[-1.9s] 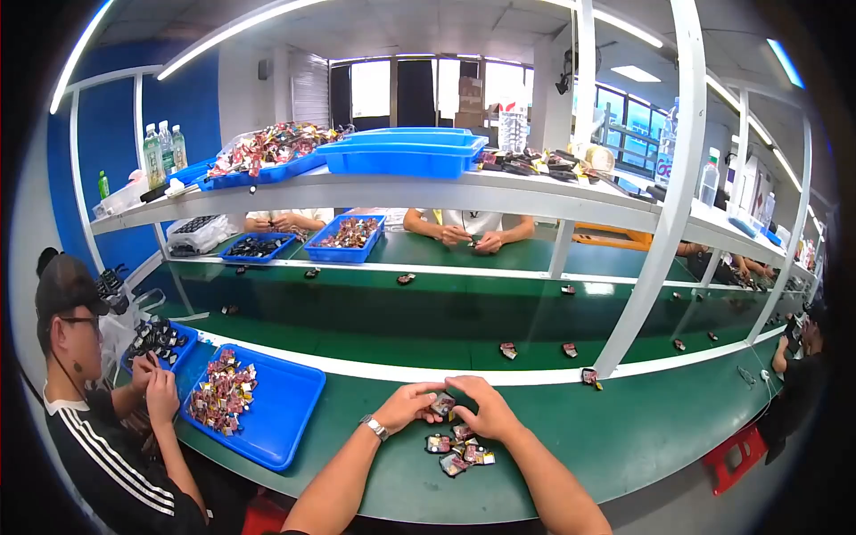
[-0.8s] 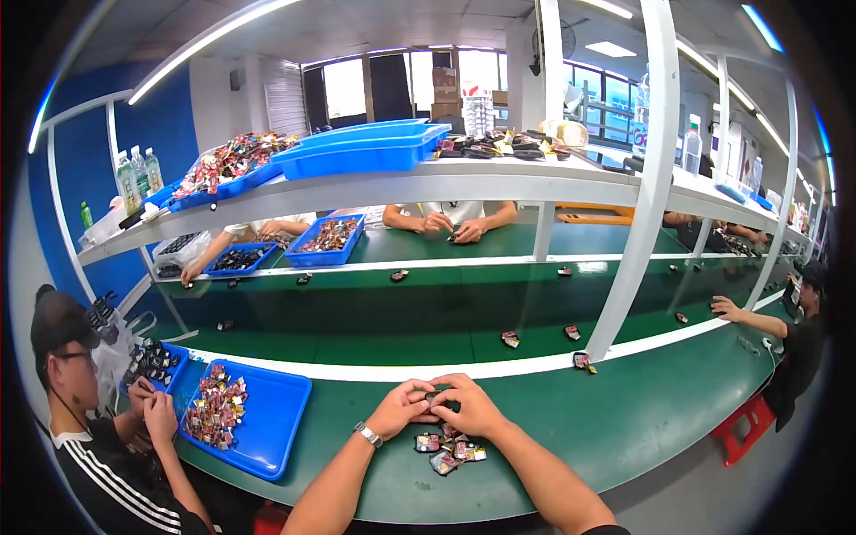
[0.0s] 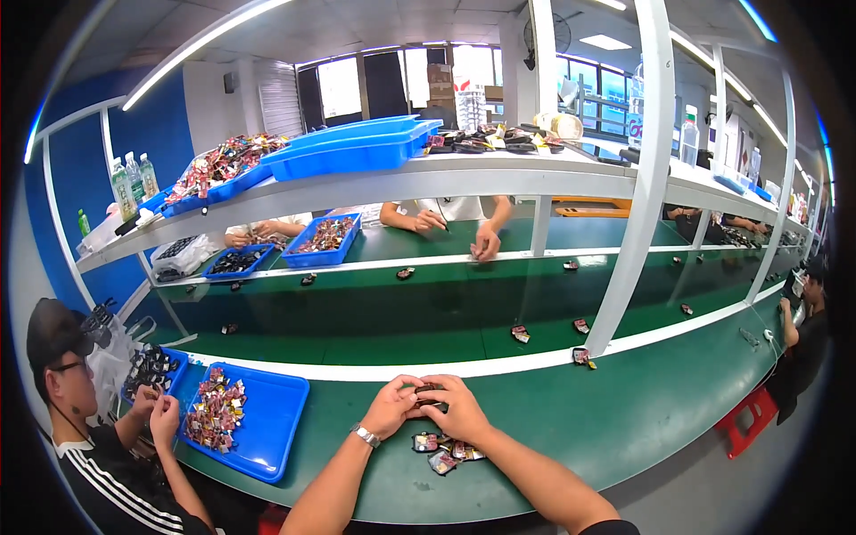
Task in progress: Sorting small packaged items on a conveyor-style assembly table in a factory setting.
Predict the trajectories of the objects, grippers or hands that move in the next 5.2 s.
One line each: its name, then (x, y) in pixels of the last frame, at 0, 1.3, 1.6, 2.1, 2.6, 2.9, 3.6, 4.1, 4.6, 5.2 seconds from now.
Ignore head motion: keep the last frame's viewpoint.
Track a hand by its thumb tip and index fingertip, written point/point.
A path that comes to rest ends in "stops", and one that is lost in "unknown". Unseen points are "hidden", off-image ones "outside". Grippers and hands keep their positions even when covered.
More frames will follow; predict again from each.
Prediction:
small black casing with circuit board: (427, 396) (427, 394) (428, 392) (429, 394) (430, 395) (429, 395) (426, 392) (424, 393) (424, 392) (474, 370)
right hand: (424, 407)/(420, 399) (430, 402)/(429, 393) (434, 403)/(431, 395) (433, 403)/(430, 398) (431, 403)/(428, 398) (428, 403)/(425, 395) (424, 403)/(420, 394) (431, 397)/(429, 391) (429, 400)/(428, 388) (473, 380)/(476, 369)

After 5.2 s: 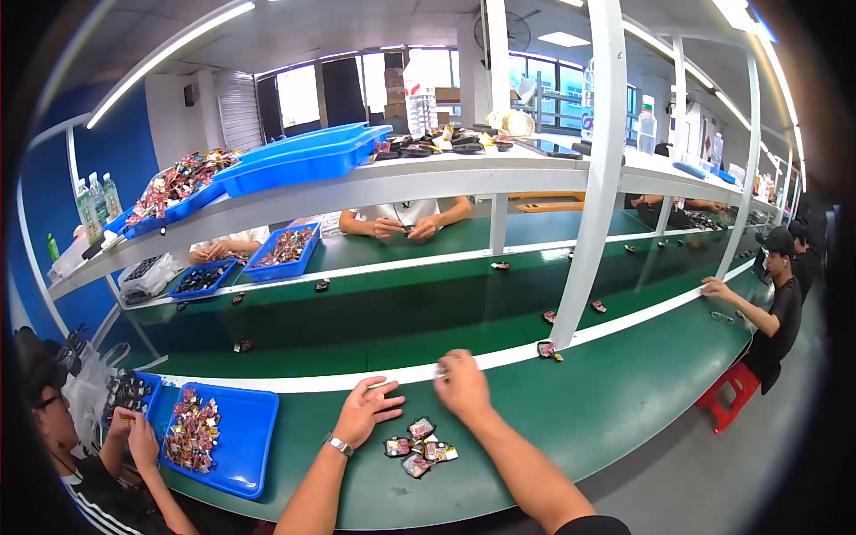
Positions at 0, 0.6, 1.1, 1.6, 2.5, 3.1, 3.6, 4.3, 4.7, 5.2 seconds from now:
small black casing with circuit board: (441, 370) (529, 349) stops
small black casing with circuit board: (420, 429) (404, 430) (388, 404) (388, 407) (390, 404) (391, 403) (392, 400) (398, 393) (392, 395) (388, 397)
left hand: (384, 394)/(388, 381) (394, 393)/(400, 385) (396, 397)/(403, 383) (397, 406)/(400, 389) (395, 407)/(403, 391) (392, 401)/(400, 391) (390, 401)/(397, 391) stops
right hand: (442, 381)/(443, 369) (434, 418)/(436, 405) (414, 392)/(416, 388) (411, 409)/(405, 398) (408, 408)/(406, 403) (401, 410)/(398, 403) (400, 410)/(395, 401) (397, 407)/(392, 398) stops

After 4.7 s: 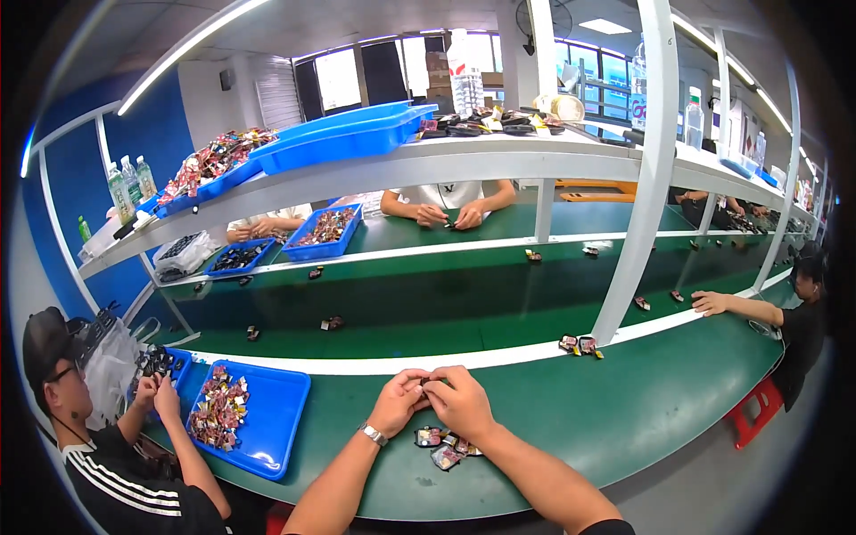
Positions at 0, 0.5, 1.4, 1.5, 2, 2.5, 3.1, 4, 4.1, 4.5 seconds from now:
small black casing with circuit board: (425, 387) (416, 389) (417, 387) (413, 385) (495, 330) stops
small black casing with circuit board: (467, 445) (467, 445) (467, 445) (467, 445) (467, 445) (469, 421) (428, 373) (434, 385) (435, 386) (435, 392)
right hand: (430, 392)/(429, 386) (431, 391)/(428, 382) (427, 395)/(427, 380) (426, 389)/(426, 371) (455, 365)/(463, 350) (471, 432)/(469, 406) (437, 386)/(439, 365) (441, 394)/(437, 387) stops

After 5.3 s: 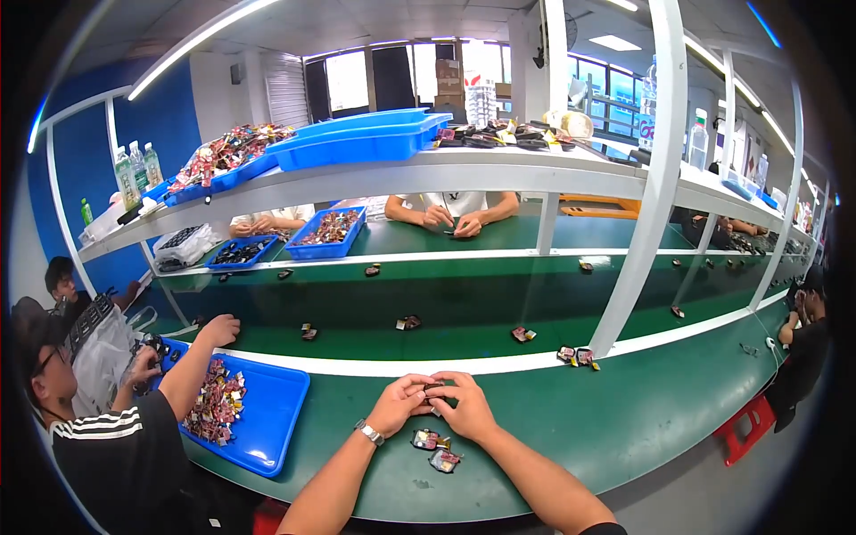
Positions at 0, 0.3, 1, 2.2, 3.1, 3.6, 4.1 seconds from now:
small black casing with circuit board: (432, 396) (429, 393) (429, 391) (428, 389) (429, 388) (475, 344) hidden
small black casing with circuit board: (408, 322) (408, 322) (408, 322) (408, 322) (408, 322) (408, 322) (462, 312)
right hand: (433, 400)/(430, 392) (431, 399)/(426, 390) (433, 396)/(430, 386) (434, 394)/(433, 387) (434, 392)/(433, 383) (471, 347)/(475, 339) (465, 328)/(479, 308)

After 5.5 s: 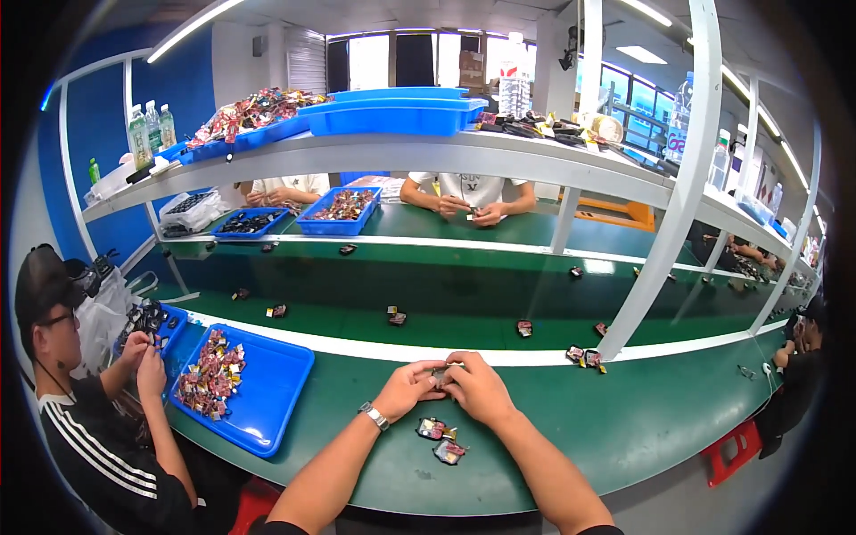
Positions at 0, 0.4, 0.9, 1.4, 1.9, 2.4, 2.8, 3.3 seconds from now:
small black casing with circuit board: (444, 376) (452, 380) (456, 384) (454, 382) (448, 376) (406, 392) (424, 383) (444, 370)

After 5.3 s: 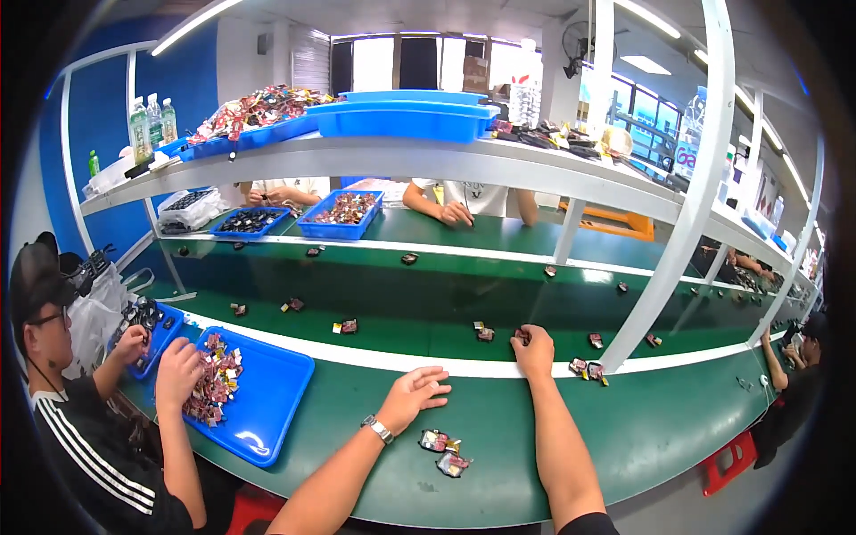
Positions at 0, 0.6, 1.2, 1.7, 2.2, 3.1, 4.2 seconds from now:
small black casing with circuit board: (522, 336) (546, 343) stops
small black casing with circuit board: (483, 332) (472, 343) (446, 395) (445, 394) (444, 395) (440, 393) (440, 389)
left hand: (436, 383)/(441, 369) (432, 382)/(438, 371) (437, 390)/(450, 384) (439, 397)/(448, 381) (438, 400)/(448, 384) (433, 391)/(442, 381) (432, 386)/(440, 375)
right hand: (516, 338)/(522, 330) (471, 354)/(487, 329) (460, 406)/(452, 381) (450, 404)/(451, 398) (449, 409)/(446, 402) (441, 399)/(439, 392) (446, 392)/(446, 383)

